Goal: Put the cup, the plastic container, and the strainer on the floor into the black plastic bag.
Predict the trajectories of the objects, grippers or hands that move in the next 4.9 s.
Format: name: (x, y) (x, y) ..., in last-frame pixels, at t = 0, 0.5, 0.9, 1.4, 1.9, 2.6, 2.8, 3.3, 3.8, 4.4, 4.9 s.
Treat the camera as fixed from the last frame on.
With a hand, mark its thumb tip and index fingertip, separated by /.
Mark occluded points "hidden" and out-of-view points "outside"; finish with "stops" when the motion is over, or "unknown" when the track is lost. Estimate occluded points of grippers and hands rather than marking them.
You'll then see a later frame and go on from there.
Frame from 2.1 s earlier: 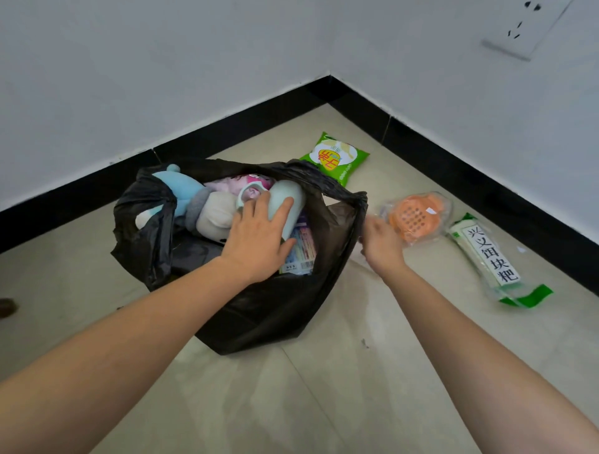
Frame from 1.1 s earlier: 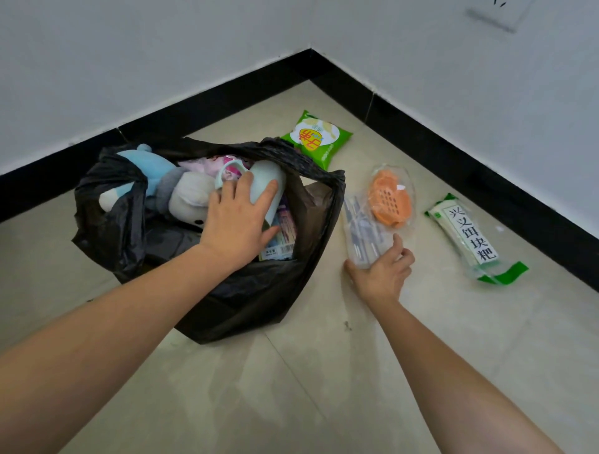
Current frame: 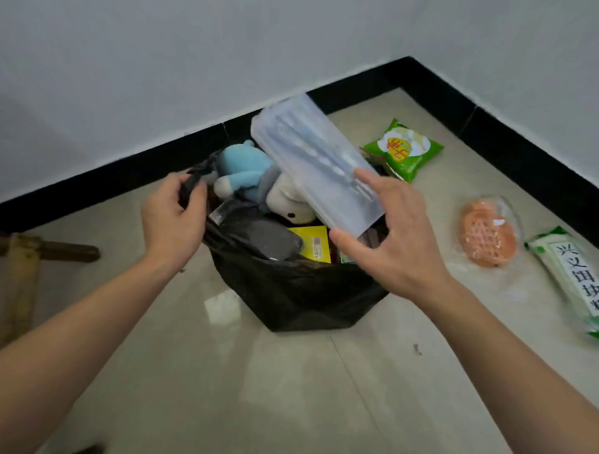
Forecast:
black plastic bag: (295, 257) (301, 244) (298, 241) (299, 241) (285, 244) (285, 244) (285, 244) (285, 244) (291, 241) stops
translucent plastic container: (316, 167) (256, 231) (239, 240) (219, 267) stops
orange pineapple-shaped strainer in wrap: (488, 233) (488, 233) (488, 233) (488, 233) (491, 220) (447, 235) (444, 201) (381, 87) (315, 235) (306, 216) (293, 226)
left hand: (203, 179)/(205, 184) (210, 176)/(213, 176) (205, 180)/(205, 185) (201, 173)/(182, 173) (389, 197)/(384, 170) (384, 197)/(374, 172) (365, 187)/(360, 162) (299, 313)/(299, 273) (277, 320)/(275, 311) (297, 315)/(273, 324) (310, 318)/(292, 317)
right hand: (336, 233)/(356, 175) (278, 266)/(279, 231) (263, 276)/(258, 240) (283, 251)/(276, 237) (468, 224)/(495, 202) (439, 260)/(446, 254) (434, 221)/(444, 226) (370, 153)/(378, 147) (336, 270)/(340, 258) (328, 253)/(331, 239) (317, 265)/(306, 241)

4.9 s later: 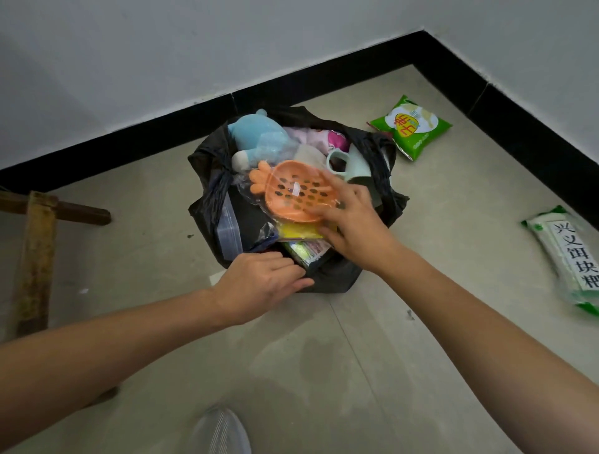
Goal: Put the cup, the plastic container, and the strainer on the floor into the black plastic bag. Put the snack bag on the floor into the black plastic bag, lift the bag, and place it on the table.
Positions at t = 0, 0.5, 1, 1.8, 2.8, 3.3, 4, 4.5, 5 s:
black plastic bag: (295, 208) (295, 207) (271, 205) (271, 205) (271, 205) (271, 205) (294, 208) (299, 211) (298, 213)
green chip bag: (410, 126) (410, 126) (410, 126) (424, 120) (461, 229) (444, 104) (295, 231) (318, 242) (338, 234)
left hand: (310, 273)/(293, 273) (311, 256)/(301, 254) (454, 213)/(454, 185) (441, 165)/(431, 124) (424, 258)/(438, 233) (332, 273)/(321, 237) (309, 282)/(290, 284) (315, 271)/(301, 265) (327, 258)/(327, 219)
right hand: (319, 228)/(309, 206) (360, 203)/(336, 182) (510, 240)/(523, 215) (459, 235)/(481, 217) (457, 230)/(478, 218) (459, 111)/(501, 89) (316, 249)/(322, 189) (335, 263)/(313, 227) (406, 199)/(414, 184)

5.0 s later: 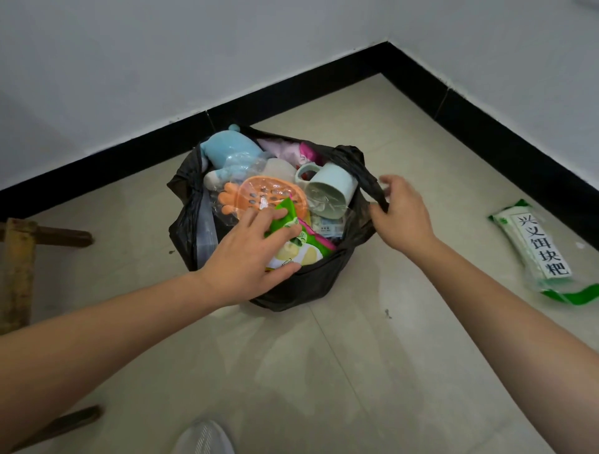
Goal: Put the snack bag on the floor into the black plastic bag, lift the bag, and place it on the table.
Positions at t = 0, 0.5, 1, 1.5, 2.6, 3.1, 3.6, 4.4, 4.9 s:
black plastic bag: (276, 223) (284, 221) (284, 219) (284, 219) (284, 219) (288, 220) (293, 216) (295, 213) (293, 208)
orange pineapple-shaped strainer in wrap: (267, 198) (267, 198) (267, 198) (267, 198) (267, 198) (267, 198) (267, 198) (267, 198) (295, 194)
green chip bag: (299, 242) (318, 229) (341, 225) (341, 225) (341, 225) (341, 225) (264, 251) (283, 236) (285, 239)
white and green rice cake packet: (538, 248) (538, 248) (538, 248) (530, 247) (305, 142) (296, 185) (298, 181) (298, 181) (325, 186)
pale blue-green cup: (330, 190) (330, 190) (330, 190) (330, 190) (330, 190) (330, 190) (330, 190) (330, 190) (352, 169)
left hand: (296, 265)/(295, 228) (323, 247)/(320, 217) (484, 215)/(476, 185) (426, 288)/(416, 263) (239, 180)/(209, 149) (230, 169)/(226, 180) (239, 136)/(232, 122) (275, 131)/(271, 114) (295, 144)/(285, 115)
right hand: (372, 204)/(379, 189) (387, 167)/(387, 184) (490, 232)/(523, 213) (502, 265)/(541, 261) (293, 166)/(321, 136) (282, 202)/(300, 181) (281, 248)/(290, 199) (378, 174)/(426, 156) (355, 125)/(359, 142)

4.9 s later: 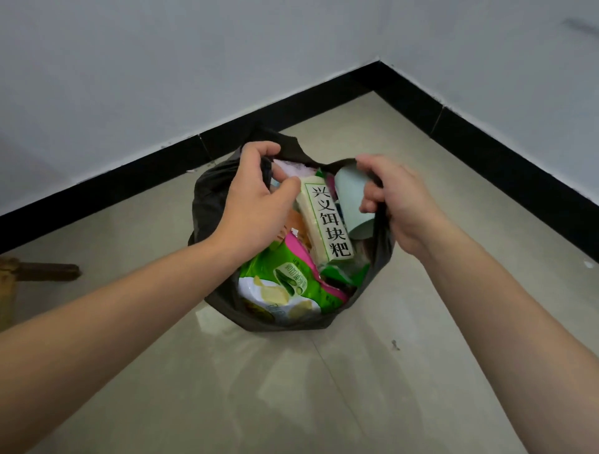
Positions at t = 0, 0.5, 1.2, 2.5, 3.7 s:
black plastic bag: (292, 239) (287, 231) (282, 204) hidden hidden
orange pineapple-shaped strainer in wrap: (294, 225) (289, 216) (272, 213) hidden hidden
green chip bag: (285, 281) (297, 281) (266, 248) hidden hidden
white and green rice cake packet: (328, 223) (324, 206) (320, 110) hidden hidden
pale blue-green cup: (355, 199) (349, 194) (347, 103) hidden hidden
left hand: (294, 177)/(282, 146) (308, 188)/(296, 165) (143, 84)/(146, 47) unknown
right hand: (358, 155)/(363, 173) (339, 175)/(345, 165) (348, 89)/(336, 71) unknown

